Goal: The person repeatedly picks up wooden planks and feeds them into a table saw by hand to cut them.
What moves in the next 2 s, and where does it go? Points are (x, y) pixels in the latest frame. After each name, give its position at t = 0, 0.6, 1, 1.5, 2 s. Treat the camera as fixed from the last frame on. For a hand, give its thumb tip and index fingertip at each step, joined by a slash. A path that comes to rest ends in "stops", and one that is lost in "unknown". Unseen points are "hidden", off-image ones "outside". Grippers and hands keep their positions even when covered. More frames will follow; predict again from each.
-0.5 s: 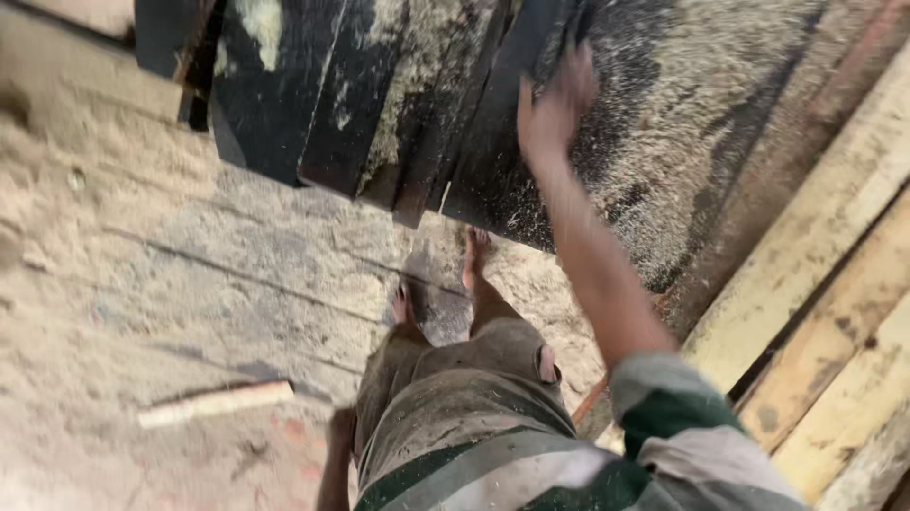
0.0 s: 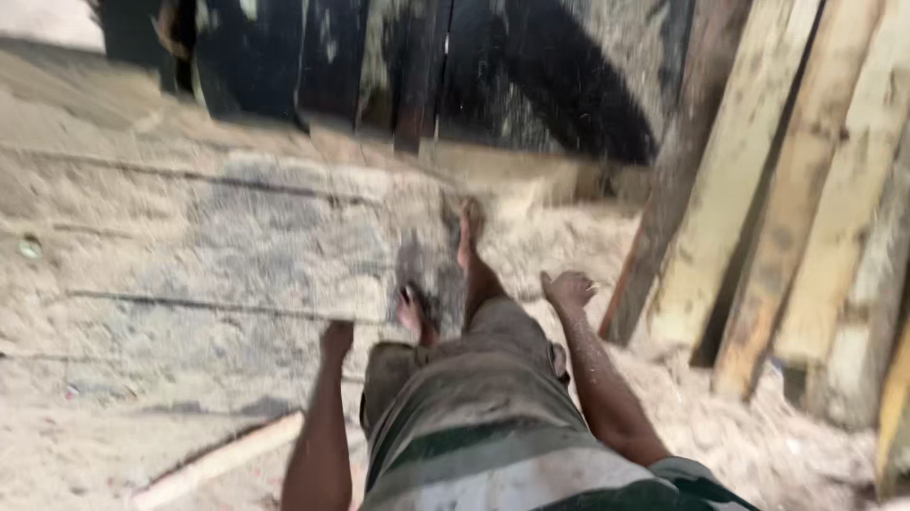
long light-brown wooden plank: hidden (507, 165) (479, 315) (429, 377) (428, 287)
left hand: (357, 307)/(348, 321) (453, 240)/(457, 239) (468, 388)/(471, 381) (417, 477)/(422, 455) (418, 379)/(416, 364)
right hand: (539, 271)/(582, 268) (524, 395)/(529, 397) (520, 367)/(517, 350) (434, 350)/(448, 312) (432, 249)/(448, 223)

